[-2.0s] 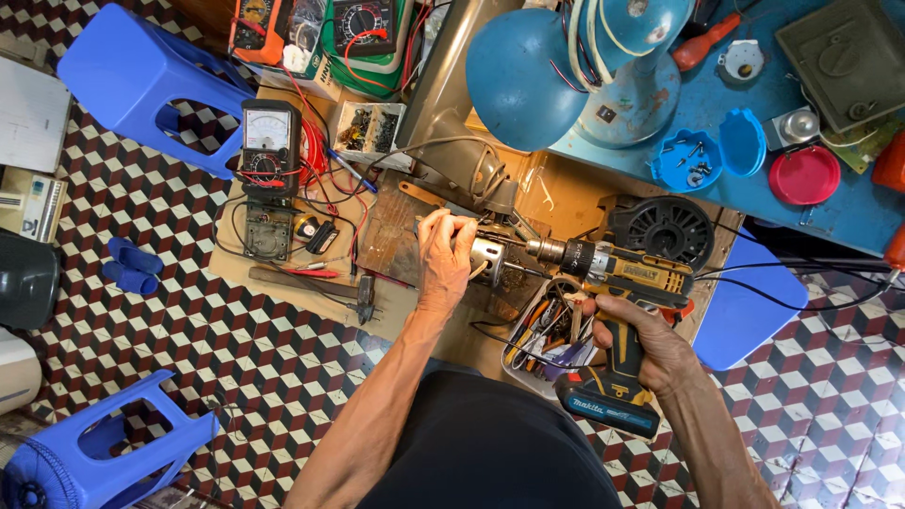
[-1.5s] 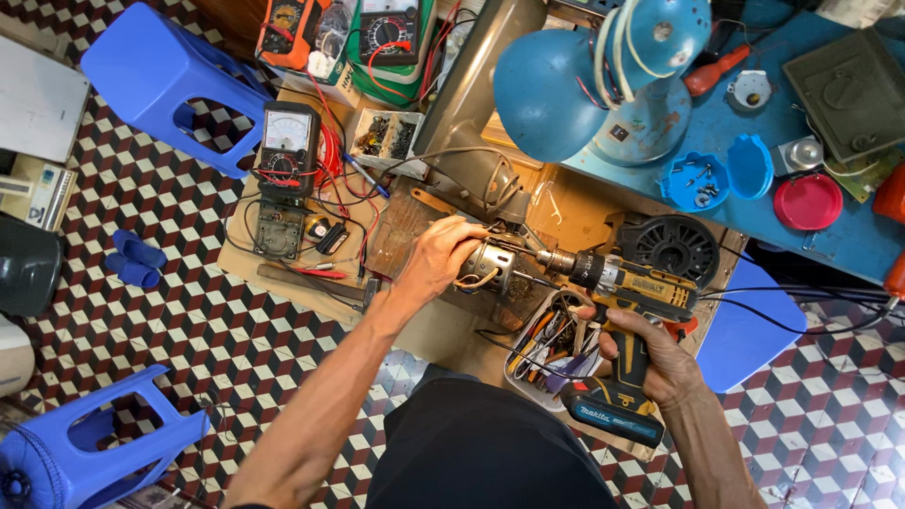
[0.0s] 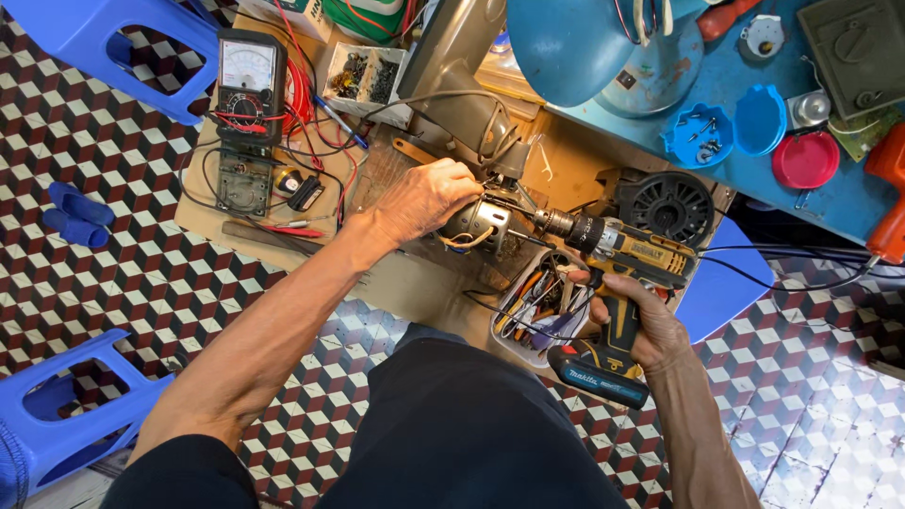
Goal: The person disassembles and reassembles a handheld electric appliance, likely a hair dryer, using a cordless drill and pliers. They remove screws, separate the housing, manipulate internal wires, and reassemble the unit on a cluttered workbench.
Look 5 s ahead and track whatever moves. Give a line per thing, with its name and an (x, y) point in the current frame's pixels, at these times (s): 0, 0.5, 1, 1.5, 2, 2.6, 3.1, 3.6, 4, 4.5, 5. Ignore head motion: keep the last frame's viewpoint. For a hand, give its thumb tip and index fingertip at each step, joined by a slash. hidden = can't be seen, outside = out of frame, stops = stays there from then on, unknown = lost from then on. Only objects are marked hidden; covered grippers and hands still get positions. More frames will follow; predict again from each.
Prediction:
yellow and black cordless drill: (622, 283) (621, 287) (670, 323) (756, 457) (700, 403) (678, 416) (684, 422) (685, 425) (686, 430) (680, 415) (679, 421)
orange-handled pliers: hidden hidden hidden (535, 305) (535, 305) (535, 305) (535, 305) (530, 314) (527, 322) (522, 330) (524, 321)
left hand: (474, 200)/(477, 191) (447, 301)/(456, 289) (477, 314)/(475, 290) (525, 341)/(524, 324) (543, 331)/(533, 284) (545, 337)/(527, 293) (544, 344)/(545, 331) (526, 295)/(530, 277) (539, 305)/(534, 293) (504, 338)/(502, 323) (499, 340)/(512, 317)
right hand: (611, 277)/(586, 264) (608, 280)/(590, 261) (655, 326)/(642, 299) (745, 461)/(737, 424) (688, 417)/(666, 383) (655, 409)/(657, 377) (663, 419)/(666, 391) (664, 421)/(664, 394) (667, 425)/(667, 397) (658, 411)/(658, 383) (659, 414)/(658, 388)

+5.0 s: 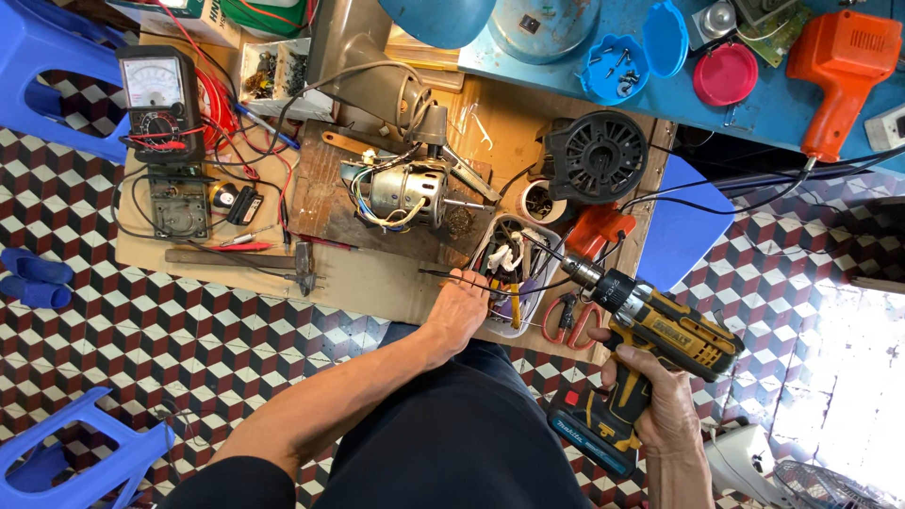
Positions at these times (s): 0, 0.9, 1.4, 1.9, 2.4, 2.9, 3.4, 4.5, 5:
yellow and black cordless drill: (643, 353) (644, 372) (648, 381) (649, 390) (647, 382) (648, 375) (663, 334) (577, 243) (574, 242)
orange-handled pliers: (481, 287) (492, 268) (492, 273) (496, 274) (499, 274) (509, 308) (431, 330) (321, 165) (354, 174)
left hand: (467, 315)/(476, 290) (474, 277)/(478, 256) (521, 330)/(511, 319) (509, 298)/(506, 296) (511, 292)/(504, 302) (514, 300)/(519, 310) (431, 342)/(419, 354) (353, 196)/(362, 211) (366, 212)/(362, 239)
right hand: (622, 350)/(620, 326) (625, 365)/(620, 343) (628, 378)/(627, 355) (628, 383)/(628, 358) (628, 377)/(626, 353) (630, 373)/(629, 345) (635, 337)/(641, 301) (554, 253)/(546, 223) (550, 250)/(542, 221)

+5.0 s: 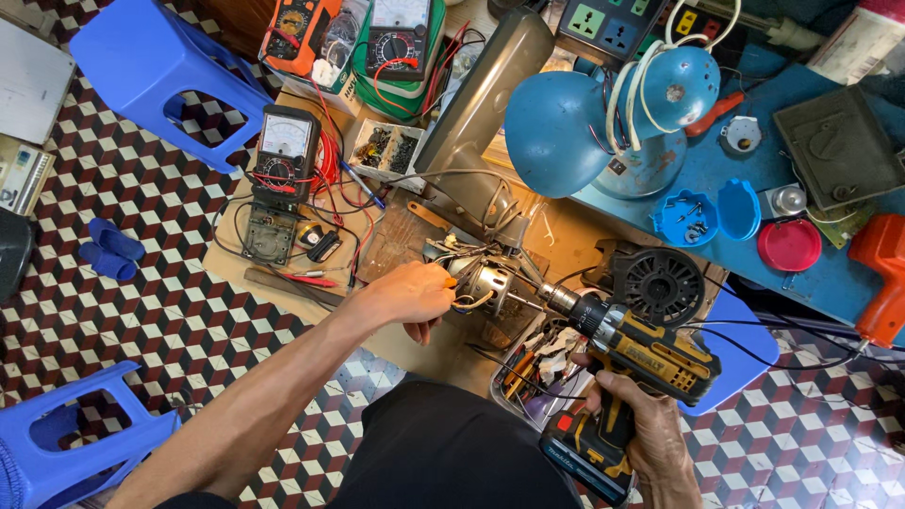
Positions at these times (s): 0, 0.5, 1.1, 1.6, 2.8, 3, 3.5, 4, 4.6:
yellow and black cordless drill: (629, 376) (621, 376) (608, 372) (608, 371) (610, 363) stops
left hand: (442, 298)/(431, 321) (443, 298)/(430, 323) (463, 305)/(446, 315) (461, 305)/(448, 318) (457, 305)/(446, 303) (459, 306)/(446, 303) (462, 302)/(448, 304) (464, 297)/(449, 301) (449, 296)/(446, 292)
right hand: (605, 378)/(600, 345) (596, 377)/(593, 345) (584, 371)/(580, 344) (585, 370)/(581, 345) (591, 356)/(586, 344) (594, 354)/(582, 344) (595, 354)/(585, 346) (597, 355)/(588, 343) (594, 359)/(572, 354)

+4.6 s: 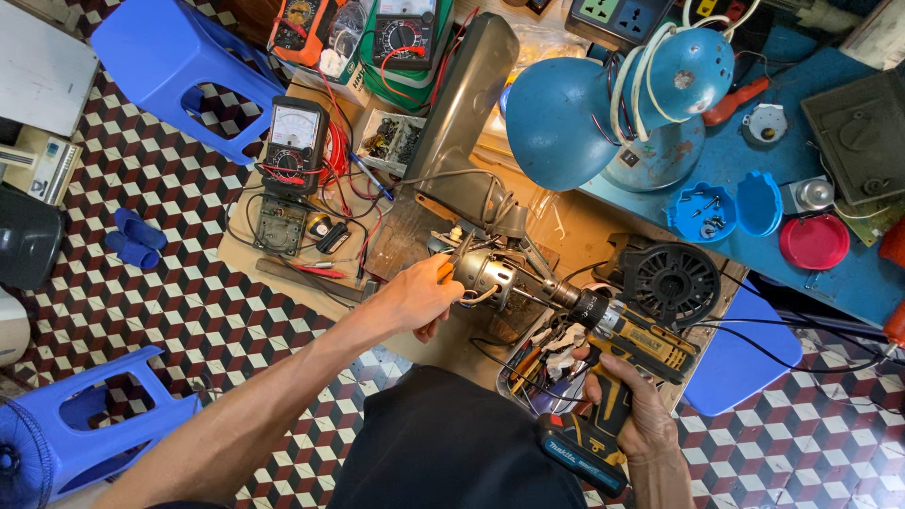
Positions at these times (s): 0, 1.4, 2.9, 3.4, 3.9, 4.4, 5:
yellow and black cordless drill: (622, 365) (639, 431) (639, 442) stops
orange-handled pliers: (447, 271) (537, 386) (494, 272) (491, 271) (492, 271) (492, 269) (496, 263)
silver electric motor with wires: (482, 276) (482, 276) (490, 281) (496, 287) stops
bronze appliance housing: (461, 122) (461, 122) (461, 122) (461, 122) (461, 122) (461, 122) (459, 140)
left hand: (454, 289)/(452, 285) (541, 418)/(556, 382) (492, 297)/(509, 271) (485, 300)/(508, 285) (489, 298)/(507, 285) (484, 295)/(505, 281) (488, 286)/(502, 283)
right hand: (603, 356)/(580, 350) (651, 422)/(648, 423) (514, 283)/(524, 280) (523, 284)/(528, 284) (524, 277)/(527, 279) (521, 279)/(525, 280) (532, 280)/(533, 279)

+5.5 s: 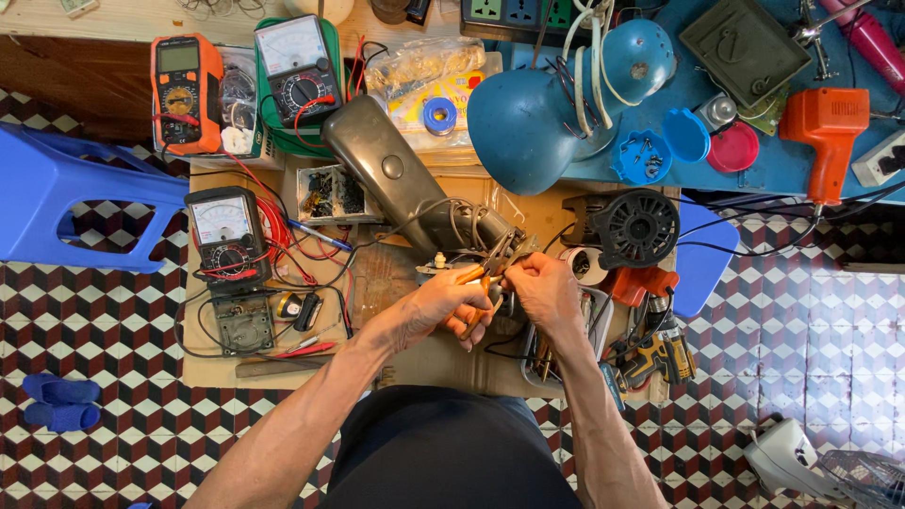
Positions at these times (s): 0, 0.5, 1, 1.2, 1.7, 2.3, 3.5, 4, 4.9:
orange-handled pliers: (484, 271) (484, 282) (488, 278) (487, 278) (488, 298) (503, 305) (508, 300) (504, 303) (485, 297)
left hand: (488, 300)/(495, 295) (493, 312)/(505, 293) (498, 306)/(510, 287) (495, 310)/(510, 277) (498, 328)/(511, 299) (513, 338)/(520, 282) (515, 334)/(500, 263) (509, 335)/(504, 261) (479, 330)/(481, 258)
right hand: (511, 270)/(511, 277) (513, 269)/(517, 275) (513, 270)/(519, 272) (513, 265)/(517, 269) (533, 259)/(527, 253) (536, 259)/(531, 253) (539, 257)/(532, 259) (537, 257)/(532, 258) (517, 252)/(516, 253)

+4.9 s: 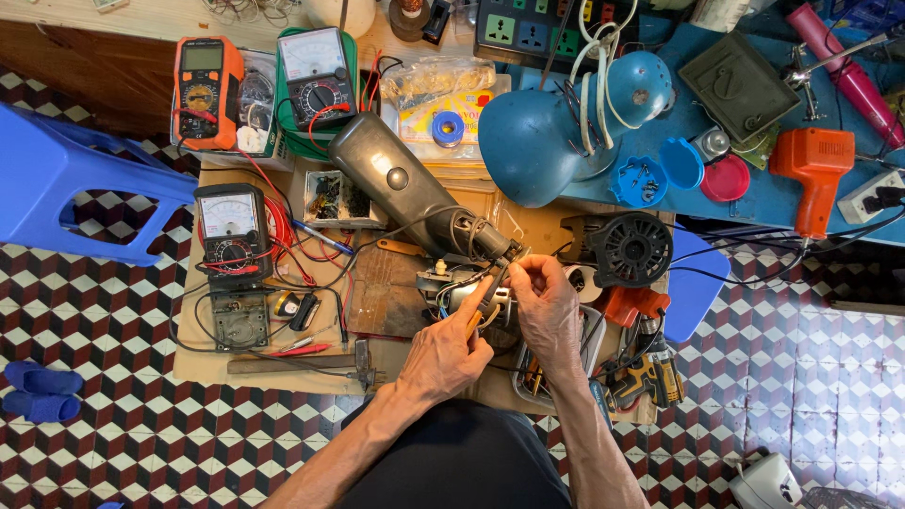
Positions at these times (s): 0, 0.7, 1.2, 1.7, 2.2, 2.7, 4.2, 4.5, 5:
orange-handled pliers: (482, 310) (491, 310) (485, 312) (490, 315) (494, 314) (479, 304) (459, 304) (469, 307) (493, 315)
silver electric motor with wires: (462, 296) (464, 294) (464, 293) (463, 296) (464, 296) (462, 292) (471, 297) (478, 297) (495, 299)
left hand: (475, 341)/(481, 272) (490, 345)/(487, 275) (484, 341)/(487, 271) (488, 349)/(495, 279) (497, 347)/(500, 278) (471, 327)/(482, 263) (452, 317)/(472, 269) (462, 327)/(482, 274) (479, 330)/(507, 284)
right hand: (516, 268)/(515, 269) (524, 266)/(521, 268) (524, 267)/(519, 271) (527, 266)/(521, 275) (529, 271)/(526, 266) (527, 268)/(520, 260) (522, 278)/(510, 310) (548, 277)/(518, 302) (557, 290)/(542, 324)

